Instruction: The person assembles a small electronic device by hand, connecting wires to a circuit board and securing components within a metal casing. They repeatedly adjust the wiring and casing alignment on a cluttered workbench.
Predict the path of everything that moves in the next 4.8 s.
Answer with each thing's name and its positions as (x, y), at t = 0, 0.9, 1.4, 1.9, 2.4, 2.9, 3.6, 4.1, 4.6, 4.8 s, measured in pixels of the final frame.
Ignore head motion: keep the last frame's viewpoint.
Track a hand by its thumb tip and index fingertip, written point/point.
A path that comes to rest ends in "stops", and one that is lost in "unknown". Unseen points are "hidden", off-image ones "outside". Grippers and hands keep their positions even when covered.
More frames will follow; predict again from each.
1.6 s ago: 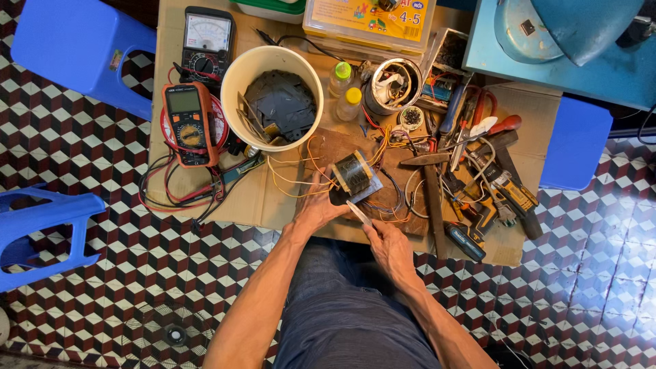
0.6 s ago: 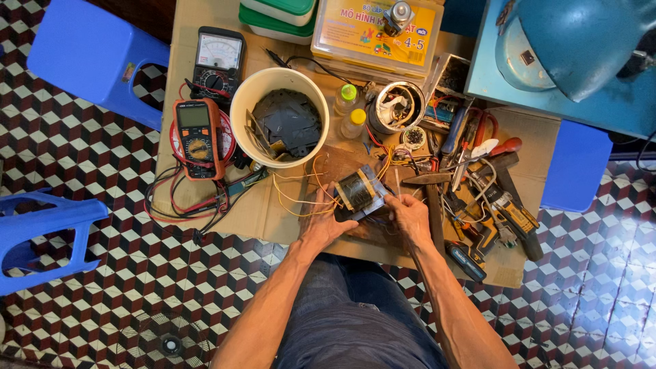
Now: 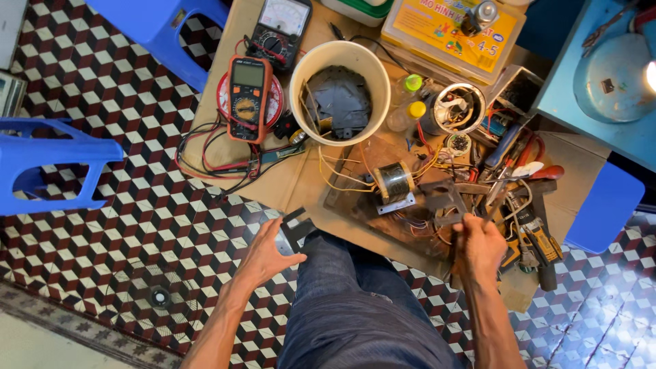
small transformer coil with yellow wires: (394, 182) (394, 182) (394, 182) (394, 182) (394, 182) (394, 182) (375, 176) stops
knife with wooden handle: (478, 220) (465, 204) (447, 229) (444, 226) (436, 227) (407, 226) (381, 229) (400, 223) (413, 216) (424, 203)
E-shaped steel lamination: (443, 202) (317, 79) hidden hidden hidden hidden hidden hidden hidden hidden
E-shaped steel lamination: (294, 231) (314, 81) hidden hidden hidden hidden hidden hidden hidden hidden
left hand: (304, 259)/(278, 214) (325, 115)/(290, 48) (323, 183)/(311, 189) (331, 201)/(345, 173) (309, 188)/(304, 185) (335, 199)/(336, 205) (356, 200)/(355, 195) (357, 200)/(351, 191) (377, 207)/(371, 172) (374, 206)/(367, 170)
right hand: (469, 215)/(464, 218) (449, 201)/(444, 203) (433, 229)/(428, 233) (438, 231)/(434, 233) (427, 230)/(424, 230) (405, 224)/(403, 236) (380, 231)/(384, 236) (397, 224)/(401, 230) (412, 220)/(413, 225) (415, 206)/(412, 214)

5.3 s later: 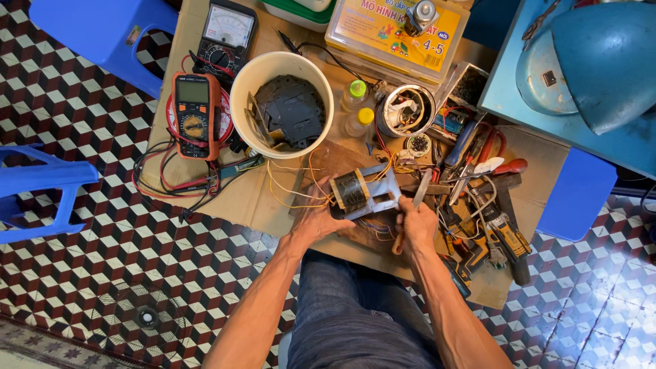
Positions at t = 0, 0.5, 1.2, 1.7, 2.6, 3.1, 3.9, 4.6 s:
small transformer coil with yellow wires: (350, 192) (349, 189) (350, 190) (356, 191) (355, 187) (362, 196) stops
knife with wooden handle: (415, 204) (402, 149) (412, 193) (389, 212) (385, 204) (389, 213) (407, 213) (404, 227)
E-shaped steel lamination: (378, 192) (343, 132) (287, 106) hidden hidden hidden hidden hidden
E-shaped steel lamination: hidden (324, 206) (284, 109) hidden hidden hidden hidden hidden
left hand: (350, 229)/(336, 175) (326, 232)/(304, 181) (298, 144)/(259, 80) (360, 222)/(336, 178) (376, 197)/(340, 188) (344, 187)/(347, 183) (359, 207)/(331, 190) (359, 209)/(332, 189)
right hand: (401, 199)/(399, 206) (383, 151)/(383, 162) (400, 196)/(399, 206) (375, 207)/(381, 211) (376, 200)/(375, 205) (380, 207)/(379, 210) (410, 222)/(406, 216) (413, 227)/(406, 219)

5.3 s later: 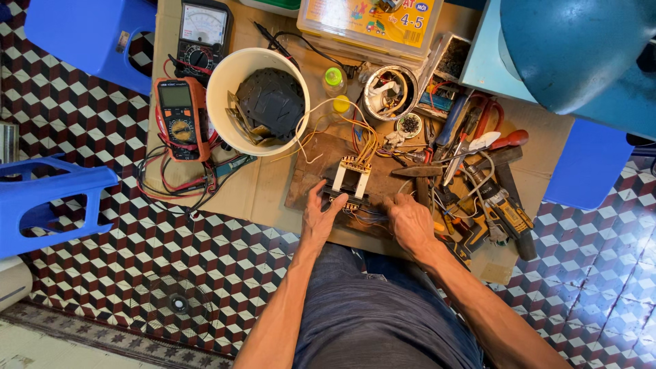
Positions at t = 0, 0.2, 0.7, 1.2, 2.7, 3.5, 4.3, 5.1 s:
knife with wooden handle: (390, 209) (390, 207) (391, 206) (366, 192) (390, 210) (383, 207) (406, 201) (374, 202)
right hand: (395, 213)/(388, 203) (394, 216)/(389, 203) (391, 212)/(399, 220) (361, 195)/(363, 189) (388, 208)/(394, 204) (381, 214)/(389, 215) (385, 202)/(392, 202) (374, 207)/(372, 197)

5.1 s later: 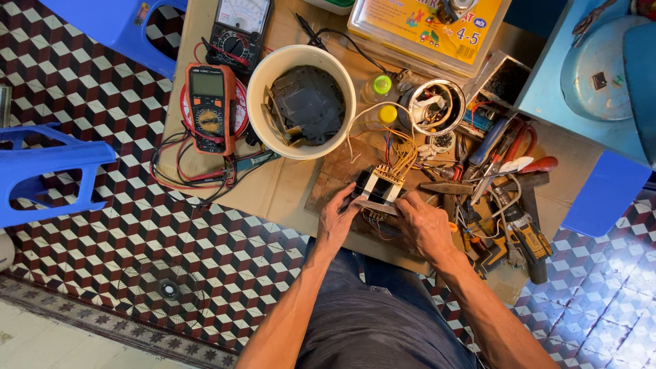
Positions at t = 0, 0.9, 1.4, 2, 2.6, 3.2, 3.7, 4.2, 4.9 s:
knife with wooden handle: (398, 212) (387, 196) (386, 196) (398, 208) (425, 228) (429, 216) (415, 196) (406, 197) (394, 205)
left hand: (361, 201)/(355, 184) (366, 200)/(354, 185) (365, 199)/(354, 182) (365, 191)/(354, 185) (361, 188)/(353, 178) (358, 188)/(353, 174) (356, 185)/(355, 178) stops
right hand: (398, 217)/(397, 206) (385, 198)/(388, 197) (384, 201)/(385, 197) (396, 212)/(392, 206) (428, 235)/(426, 228) (430, 220)/(431, 224) (410, 205)/(410, 196) (398, 203)/(399, 196) (397, 215)/(392, 200)

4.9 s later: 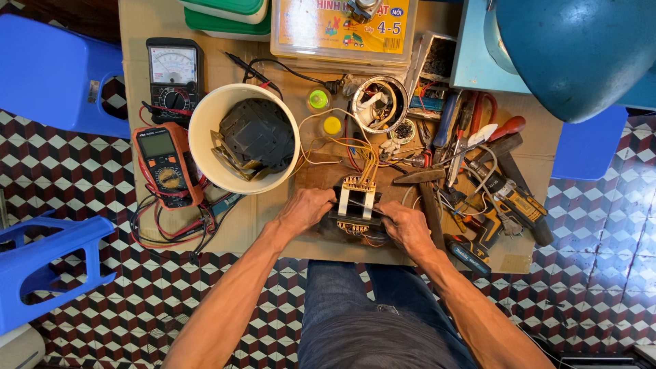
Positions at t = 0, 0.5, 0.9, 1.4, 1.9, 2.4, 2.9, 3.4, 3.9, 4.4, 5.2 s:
small transformer coil with yellow wires: (356, 204) (354, 207) (354, 205) (355, 197) (358, 191) (361, 191) stops
knife with wooden handle: (380, 211) (379, 226) (379, 231) (403, 221) (401, 205) (404, 201) (403, 199) (400, 196) (403, 195) (403, 195) (394, 201)
left hand: (332, 204)/(333, 200) (326, 210)/(327, 207) (324, 214)/(327, 207) (328, 200)/(329, 192) (339, 203)/(330, 193) (341, 204)/(334, 190) (341, 202)/(331, 188) (340, 200)/(330, 186) (341, 199)/(333, 189) stops
right hand: (385, 220)/(377, 207) (387, 233)/(374, 210) (389, 236)/(377, 215) (389, 219)/(387, 213) (379, 205)/(384, 214) (384, 202)/(392, 210) (381, 201)/(392, 210) (385, 196)/(388, 204) (382, 202)/(388, 206) (382, 202)/(390, 207) (390, 207)/(408, 207)

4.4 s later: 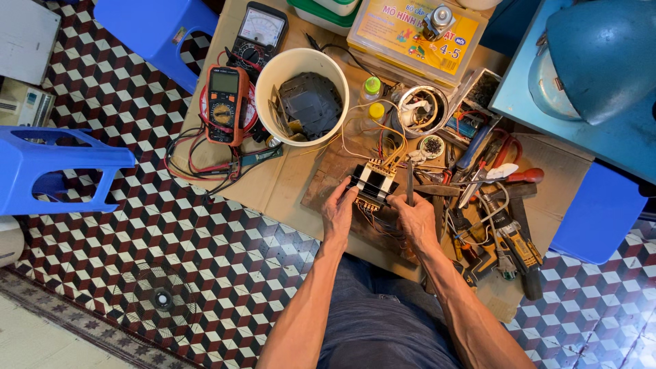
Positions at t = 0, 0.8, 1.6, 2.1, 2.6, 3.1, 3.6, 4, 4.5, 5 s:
knife with wooden handle: (410, 198) (400, 203) (393, 205) (391, 204) (391, 205) (393, 205) (392, 203) (389, 202) (377, 190) (378, 191)
right hand: (390, 199)/(395, 207) (395, 206)/(410, 214) (389, 206)/(396, 211) (389, 205)/(396, 210) (389, 208)/(408, 222) (391, 208)/(401, 215) (390, 206)/(405, 221) (387, 205)/(401, 218) (374, 190)/(388, 199) (373, 191)/(382, 195)

